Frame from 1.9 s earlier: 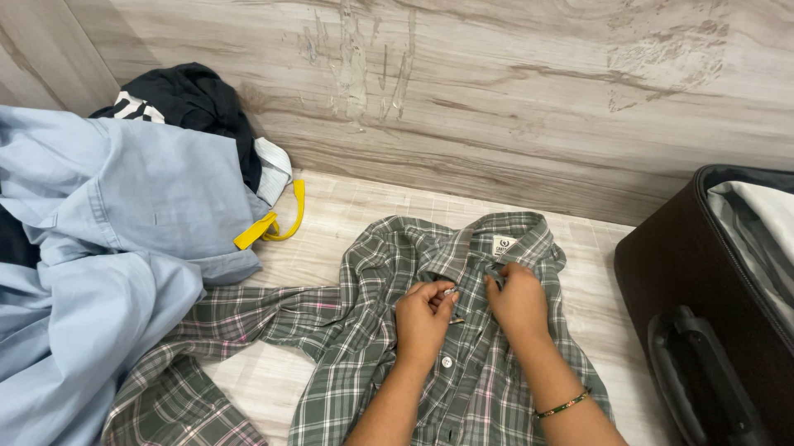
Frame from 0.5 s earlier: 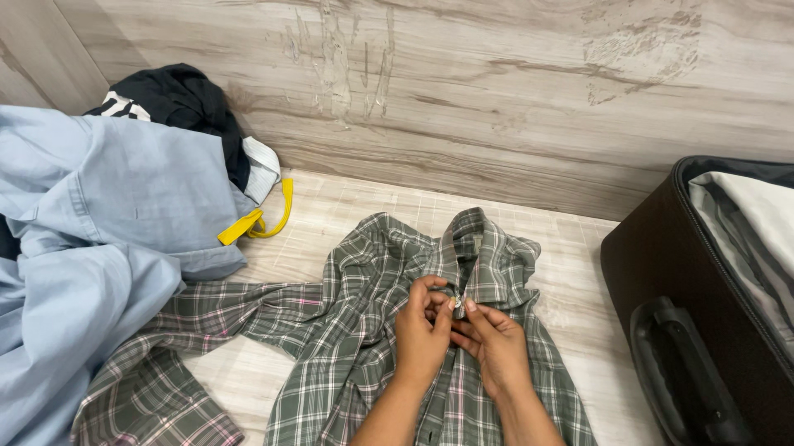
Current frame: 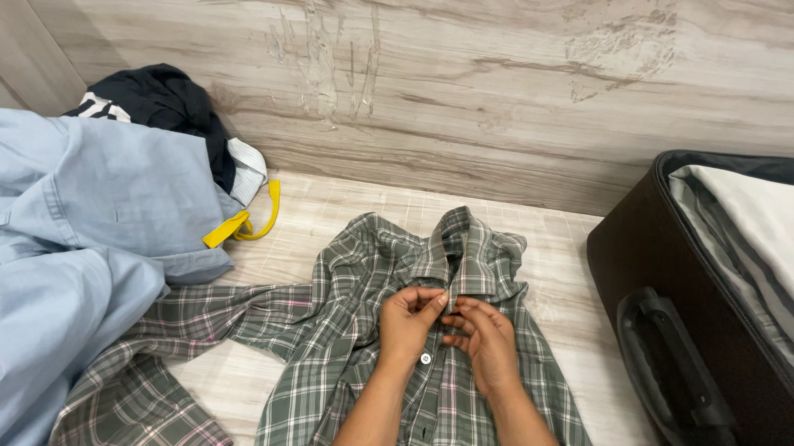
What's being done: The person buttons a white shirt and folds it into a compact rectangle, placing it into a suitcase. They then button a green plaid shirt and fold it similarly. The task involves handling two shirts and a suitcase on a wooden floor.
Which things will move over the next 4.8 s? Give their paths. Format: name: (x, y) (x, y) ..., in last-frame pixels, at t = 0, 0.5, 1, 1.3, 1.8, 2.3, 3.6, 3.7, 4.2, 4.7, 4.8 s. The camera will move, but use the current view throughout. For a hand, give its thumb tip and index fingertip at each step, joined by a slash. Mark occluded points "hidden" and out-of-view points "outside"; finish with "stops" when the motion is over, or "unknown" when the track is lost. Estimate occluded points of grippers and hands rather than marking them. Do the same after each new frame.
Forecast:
left hand: (444, 296)/(445, 294) (446, 298)/(449, 290) (454, 299)/(447, 296) (446, 292)/(443, 285) (429, 281)/(426, 276) (445, 306)/(440, 291) (451, 315)/(444, 306) (452, 315)/(445, 309) (467, 303)/(458, 304) stops
right hand: (467, 306)/(455, 301) (457, 306)/(450, 303) (454, 310)/(452, 307) (451, 309)/(449, 308) (513, 229)/(512, 239) (474, 243)/(491, 239) (474, 318)/(475, 312) (472, 317)/(473, 315) (471, 317)/(466, 311) (484, 314)/(474, 309) (478, 313)/(469, 310)

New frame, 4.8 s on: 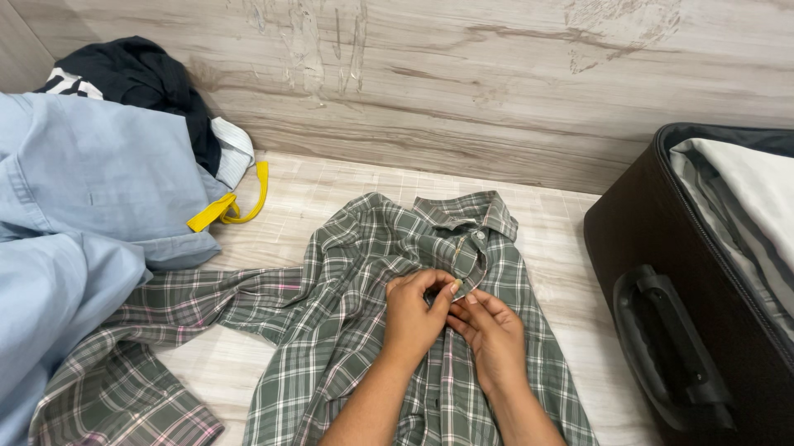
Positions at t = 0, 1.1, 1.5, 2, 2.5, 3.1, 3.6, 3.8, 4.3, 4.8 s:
green plaid shirt: (402, 328) (402, 329) (409, 331) (416, 336) (413, 354) (421, 361) (420, 368) (425, 364) (416, 343) (420, 344)
left hand: (458, 286)/(455, 287) (458, 287)/(454, 290) (432, 271)/(444, 279) (419, 294)/(435, 279) (438, 322)/(420, 309) (446, 323)/(432, 318) (437, 304)/(430, 303) (444, 315)/(441, 311) (446, 334)/(440, 329) (449, 336)/(445, 332)
right hand: (473, 297)/(463, 295) (467, 293)/(462, 295) (492, 277)/(487, 283) (468, 271)/(477, 273) (451, 351)/(453, 333) (497, 338)/(492, 330) (502, 328)/(509, 322) (475, 328)/(474, 330) (458, 347)/(455, 343) (461, 344)/(454, 335)

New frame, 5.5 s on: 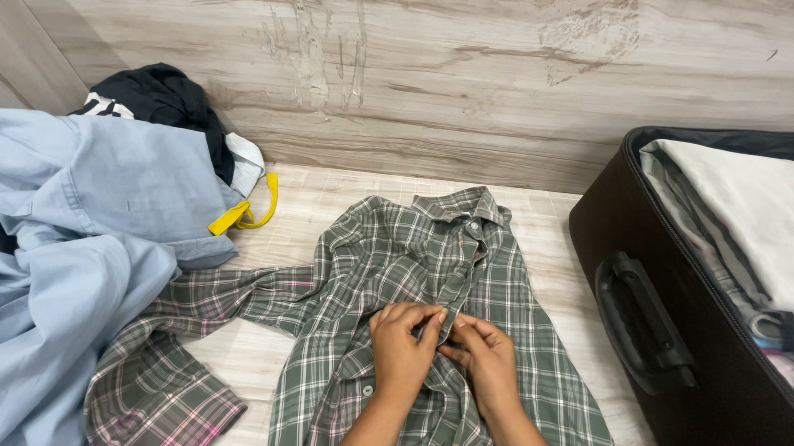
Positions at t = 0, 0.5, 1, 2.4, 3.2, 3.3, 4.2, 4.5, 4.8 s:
green plaid shirt: (417, 327) (414, 328) (415, 328) (440, 324) (429, 327) (431, 323) (431, 325) (428, 322) (428, 319)
left hand: (442, 316)/(439, 312) (442, 319)/(442, 310) (447, 317)/(442, 313) (435, 362)/(434, 329) (453, 286)/(452, 281) (459, 291)/(460, 288) (466, 298)/(455, 302) (462, 302)/(453, 303) (461, 302)/(454, 301)
right hand: (462, 323)/(450, 317) (456, 323)/(446, 318) (451, 325)/(449, 323) (495, 244)/(509, 237) (482, 306)/(488, 289) (484, 305)/(485, 290) (474, 306)/(471, 307) (467, 311)/(460, 305) (467, 313)/(462, 306)

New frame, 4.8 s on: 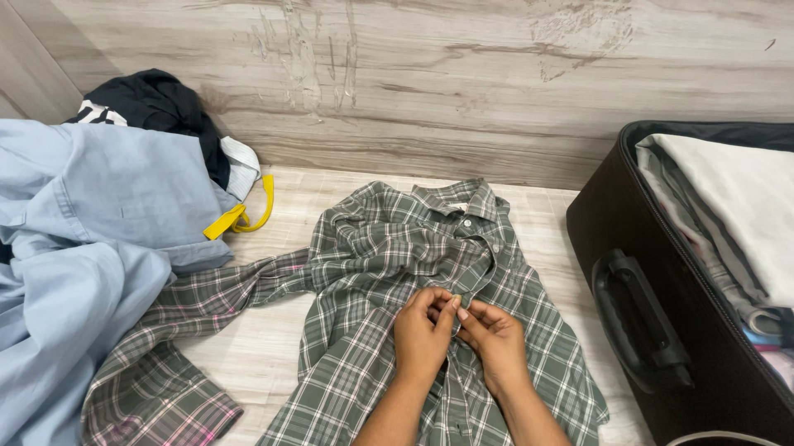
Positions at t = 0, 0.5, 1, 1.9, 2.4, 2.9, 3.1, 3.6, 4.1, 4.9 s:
left hand: (457, 300)/(450, 299) (454, 298)/(450, 298) (463, 306)/(463, 295) (456, 300)/(455, 305) (435, 293)/(452, 291) (432, 322)/(416, 302) (437, 310)/(423, 303) (421, 279)/(416, 284) (442, 315)/(434, 314) (441, 313)/(435, 311)
right hand: (463, 312)/(458, 304) (473, 307)/(462, 303) (476, 302)/(466, 308) (466, 310)/(461, 309) (483, 288)/(479, 289) (466, 260)/(476, 272) (447, 314)/(471, 324) (482, 300)/(479, 305) (460, 325)/(457, 319) (459, 321)/(449, 320)

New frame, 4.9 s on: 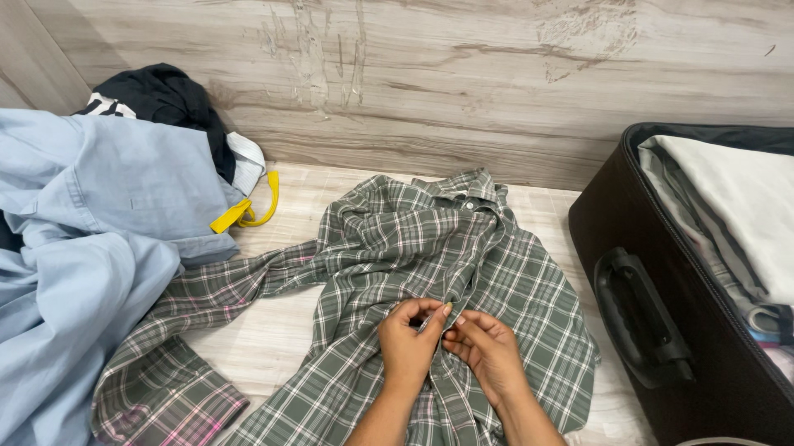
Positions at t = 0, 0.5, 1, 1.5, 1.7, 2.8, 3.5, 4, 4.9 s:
green plaid shirt: (429, 312) (429, 313) (431, 313) (443, 312) (447, 310) (441, 314) stops
left hand: (446, 308)/(440, 306) (450, 311)/(444, 309) (438, 305)/(443, 309) (442, 328)/(431, 318) (446, 332)/(425, 319) (448, 318)/(443, 313) stops
right hand: (463, 317)/(453, 316) (458, 318)/(453, 315) (452, 320)/(447, 317) (495, 255)/(494, 260) (485, 260)/(498, 255) (463, 321)/(459, 323) (468, 317)/(458, 322) (481, 311)/(463, 317) (466, 318)/(459, 317)

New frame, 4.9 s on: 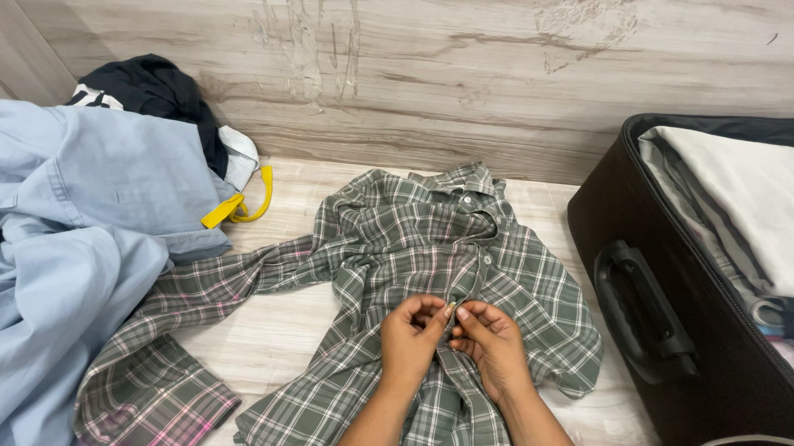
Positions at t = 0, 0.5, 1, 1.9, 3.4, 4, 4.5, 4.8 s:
right hand: (463, 311)/(457, 310) (463, 311)/(460, 308) (456, 315)/(453, 312) (494, 302)/(504, 309) (480, 300)/(468, 307) (468, 311)/(461, 307) (456, 319)/(456, 310) (469, 312)/(465, 312)

